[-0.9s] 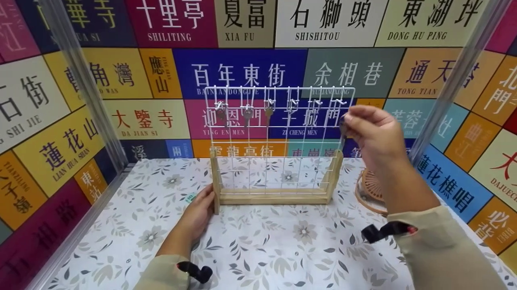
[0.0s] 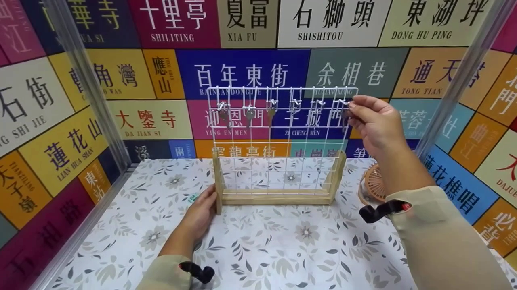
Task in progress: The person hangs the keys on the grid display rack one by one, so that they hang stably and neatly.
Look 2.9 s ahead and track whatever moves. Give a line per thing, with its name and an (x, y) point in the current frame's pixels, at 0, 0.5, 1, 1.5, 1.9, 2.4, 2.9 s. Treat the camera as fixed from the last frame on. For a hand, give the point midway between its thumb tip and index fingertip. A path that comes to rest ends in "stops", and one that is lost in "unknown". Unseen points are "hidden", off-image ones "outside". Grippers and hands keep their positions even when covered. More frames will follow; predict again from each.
left hand: (223, 183) (223, 183) (222, 183) (216, 173) (220, 164) (223, 165) (223, 168)
right hand: (355, 99) (352, 133) (349, 161) (356, 156) (345, 163) stops

